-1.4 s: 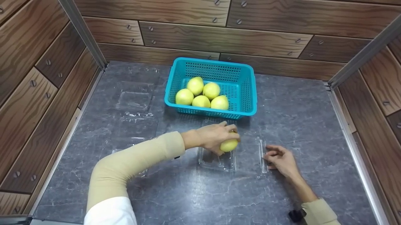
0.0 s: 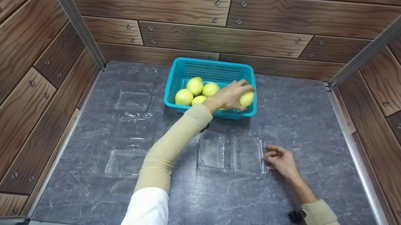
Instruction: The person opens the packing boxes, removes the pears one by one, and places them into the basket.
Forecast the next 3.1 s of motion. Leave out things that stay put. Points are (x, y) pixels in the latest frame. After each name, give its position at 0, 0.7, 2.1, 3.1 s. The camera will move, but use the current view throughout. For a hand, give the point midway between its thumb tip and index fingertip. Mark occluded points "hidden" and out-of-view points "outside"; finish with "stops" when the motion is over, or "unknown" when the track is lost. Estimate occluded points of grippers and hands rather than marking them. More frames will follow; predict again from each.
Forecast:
yellow-green pear: (246, 98) (239, 99) (237, 101) (235, 101)
left hand: (255, 105) (249, 105) (246, 104) (241, 104)

